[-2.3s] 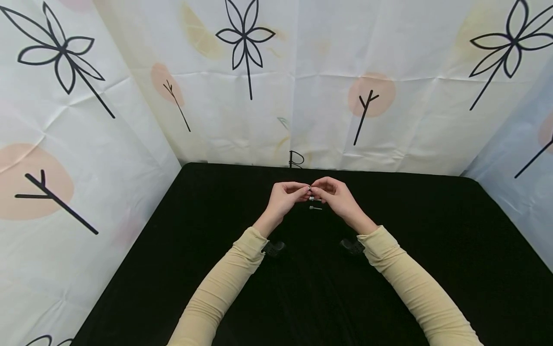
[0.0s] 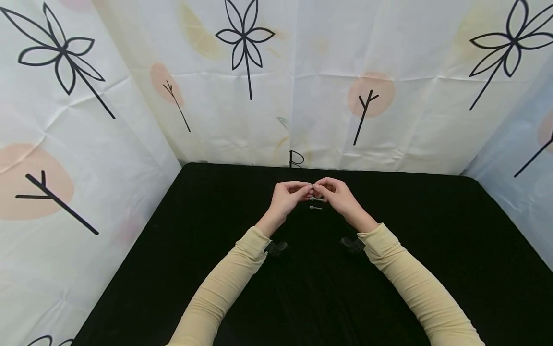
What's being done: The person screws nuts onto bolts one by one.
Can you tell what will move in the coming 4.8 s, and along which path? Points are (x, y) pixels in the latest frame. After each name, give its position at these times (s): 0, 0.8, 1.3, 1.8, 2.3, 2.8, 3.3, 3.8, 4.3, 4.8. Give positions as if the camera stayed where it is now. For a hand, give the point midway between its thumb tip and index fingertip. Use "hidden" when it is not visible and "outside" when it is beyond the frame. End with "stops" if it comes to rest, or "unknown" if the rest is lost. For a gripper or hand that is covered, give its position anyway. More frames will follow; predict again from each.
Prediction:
small silver bolt with nut: (312, 187) (311, 186) (311, 187) (310, 187) (312, 188) (311, 188) (311, 189) (315, 200) (316, 213) (317, 219)
left hand: (310, 186) (309, 186) (309, 185) (308, 187) (310, 188) (309, 187) (309, 189) (308, 200) (311, 212) (312, 216)
right hand: (312, 186) (311, 188) (311, 187) (310, 188) (311, 189) (311, 189) (312, 191) (321, 200) (321, 213) (323, 218)

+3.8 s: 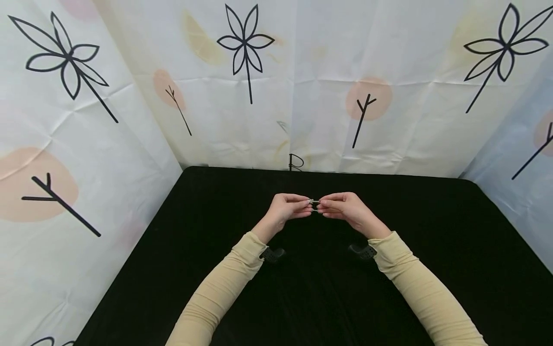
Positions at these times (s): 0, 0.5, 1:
small silver bolt with nut: (314, 202) (316, 215) (317, 221)
left hand: (308, 201) (311, 214) (312, 218)
right hand: (321, 202) (321, 215) (322, 219)

